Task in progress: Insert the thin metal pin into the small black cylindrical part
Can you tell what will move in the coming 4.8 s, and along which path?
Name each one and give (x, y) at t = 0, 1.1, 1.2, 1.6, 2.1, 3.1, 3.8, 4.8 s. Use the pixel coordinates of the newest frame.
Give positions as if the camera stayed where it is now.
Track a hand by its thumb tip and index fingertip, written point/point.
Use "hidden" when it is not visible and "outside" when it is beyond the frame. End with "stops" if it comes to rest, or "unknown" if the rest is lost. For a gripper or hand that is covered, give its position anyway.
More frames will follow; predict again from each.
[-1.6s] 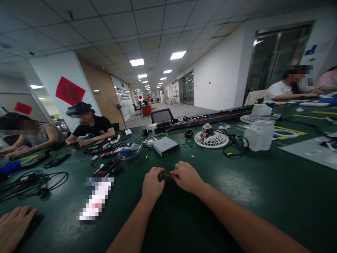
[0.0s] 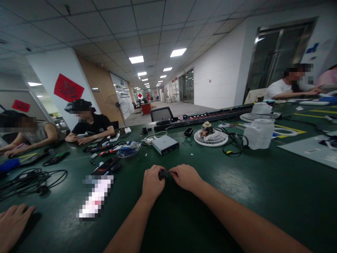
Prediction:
thin metal pin: (170, 173) (172, 172) (172, 171) (171, 170) (172, 167) (171, 169) (169, 168) (173, 166)
right hand: (172, 173)/(169, 174) (169, 182)/(170, 176) (169, 183)/(170, 177) (170, 181)/(173, 178) (173, 169)/(170, 169) (170, 173)/(172, 175) (170, 167)/(173, 174) (174, 166)/(177, 173)

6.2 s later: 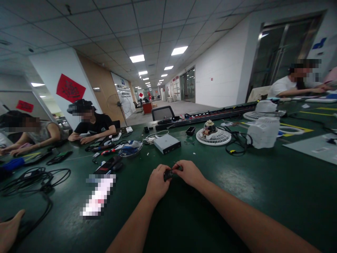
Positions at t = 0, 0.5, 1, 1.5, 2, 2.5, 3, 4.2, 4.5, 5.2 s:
thin metal pin: (175, 167) (175, 167) (172, 166) (175, 172) (175, 172) (177, 175) (172, 174) (175, 167) (176, 161) (171, 171)
left hand: (169, 178)/(171, 172) (170, 178)/(173, 172) (166, 175)/(169, 166) (165, 176)/(170, 168) (166, 177)/(171, 168) (166, 176)/(170, 168) (165, 175)/(167, 167) (169, 178)/(173, 171) (166, 175)/(168, 169) (166, 176)/(169, 171)
right hand: (174, 171)/(172, 171) (173, 172)/(176, 173) (174, 167)/(174, 170) (174, 173)/(173, 174) (173, 172)/(175, 176) (178, 174)/(183, 174) (176, 173)/(175, 173) (173, 173)/(173, 170) (173, 169)/(174, 165) (176, 171)/(174, 172)

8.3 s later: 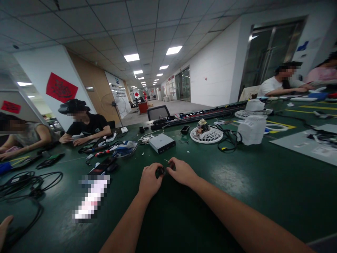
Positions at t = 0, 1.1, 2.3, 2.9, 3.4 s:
thin metal pin: (167, 162) (165, 169) (165, 172) stops
right hand: (168, 169)/(169, 166) (170, 172)/(167, 171) (170, 173)/(169, 174) stops

